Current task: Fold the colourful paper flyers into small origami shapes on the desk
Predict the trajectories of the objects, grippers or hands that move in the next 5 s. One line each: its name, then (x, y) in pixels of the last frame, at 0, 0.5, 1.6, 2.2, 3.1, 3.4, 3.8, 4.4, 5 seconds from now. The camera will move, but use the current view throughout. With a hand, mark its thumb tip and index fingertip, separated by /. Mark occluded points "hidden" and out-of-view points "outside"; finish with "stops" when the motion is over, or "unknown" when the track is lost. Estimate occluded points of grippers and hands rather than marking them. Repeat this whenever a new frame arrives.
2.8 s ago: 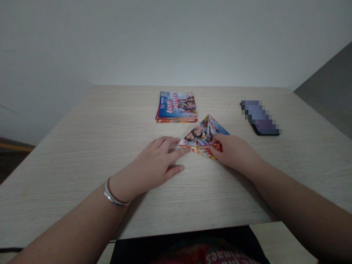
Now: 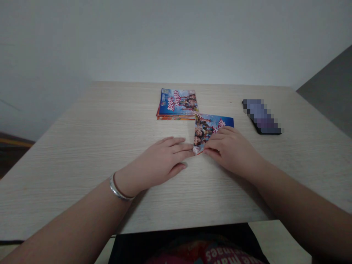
colourful folded paper flyer: (210, 131) (214, 128) stops

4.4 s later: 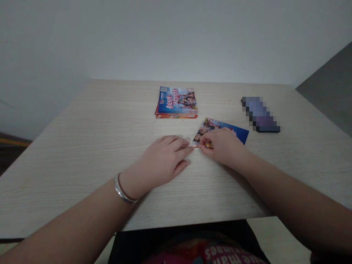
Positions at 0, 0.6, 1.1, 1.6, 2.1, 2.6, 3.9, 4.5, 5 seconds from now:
colourful folded paper flyer: (216, 127) (215, 127) (206, 130) (204, 129) stops
left hand: (189, 163)/(194, 151) (190, 162)/(195, 153) (190, 161)/(191, 146) (190, 161)/(188, 145) (191, 163)/(190, 145) (190, 163)/(189, 146) (192, 165)/(192, 145) stops
right hand: (201, 145)/(202, 148) (201, 145)/(203, 147) (212, 139)/(212, 134) (213, 136)/(213, 130) (213, 137)/(216, 137) (213, 134)/(216, 135) (211, 132)/(214, 134) (202, 140)/(204, 138) (208, 149)/(200, 145)

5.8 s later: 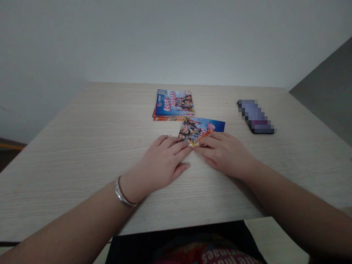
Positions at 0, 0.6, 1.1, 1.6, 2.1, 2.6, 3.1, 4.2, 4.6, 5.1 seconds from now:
colourful folded paper flyer: (200, 131) (201, 133) (201, 132) (197, 134) (194, 135) (193, 134) (193, 134) (191, 133) (194, 134) (201, 132)
left hand: (189, 165)/(193, 149) (188, 165)/(191, 150) (188, 165)/(192, 150) (184, 156)/(182, 151) (183, 152)/(183, 146) (190, 149)/(185, 151) (186, 144)/(182, 148) (181, 144)/(180, 147) (175, 144)/(175, 147) (169, 142)/(168, 145)
right hand: (202, 153)/(198, 151) (214, 146)/(212, 150) (226, 145)/(220, 150) (221, 139)/(214, 142) (198, 152)/(193, 140) (195, 148)/(194, 151) (205, 144)/(203, 144) (196, 147)/(194, 148) (203, 144)/(203, 146) (216, 137)/(213, 139)

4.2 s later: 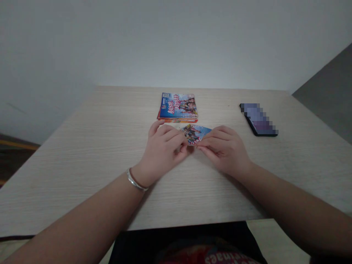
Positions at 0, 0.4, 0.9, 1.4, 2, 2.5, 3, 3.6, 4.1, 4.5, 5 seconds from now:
colourful folded paper flyer: (195, 134) (197, 135) (204, 133) (198, 133) (194, 145) (203, 152) (202, 151) (199, 151) (194, 149) (190, 148) (190, 141)
left hand: (185, 144)/(184, 147) (179, 144)/(179, 147) (174, 143)/(173, 145) (173, 132)/(177, 126) (181, 147)/(182, 141) (185, 155)/(192, 136) (194, 158)/(194, 151) (199, 145)/(193, 136) (192, 151)/(194, 142) (189, 184)/(196, 144) (192, 164)/(191, 160)
right hand: (199, 147)/(198, 148) (206, 144)/(206, 146) (218, 138)/(215, 140) (216, 143)/(211, 143) (215, 142)/(207, 142) (215, 141)/(203, 138) (210, 152)/(205, 137) (210, 148)/(206, 140) (214, 146)/(208, 142) (214, 157)/(207, 147) (214, 150)/(212, 150)

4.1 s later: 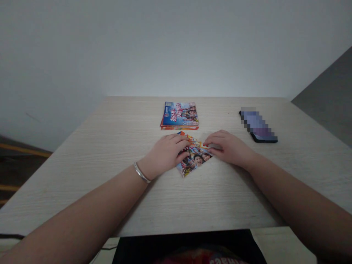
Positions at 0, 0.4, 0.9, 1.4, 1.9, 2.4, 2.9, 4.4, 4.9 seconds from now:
colourful folded paper flyer: (190, 153) (187, 151) (187, 145) (188, 143) (188, 144) (187, 143) stops
left hand: (188, 154)/(191, 146) (185, 184)/(192, 148) (187, 165)/(187, 162) (185, 147)/(183, 149) (186, 145)/(182, 147) (184, 155)/(184, 151) (180, 154)/(181, 153) (175, 155)/(179, 153) (184, 153)/(180, 153)
right hand: (208, 149)/(203, 146) (209, 160)/(202, 151) (209, 153)/(207, 154) (207, 155)/(208, 155) (200, 154)/(194, 151) (198, 154)/(195, 152) stops

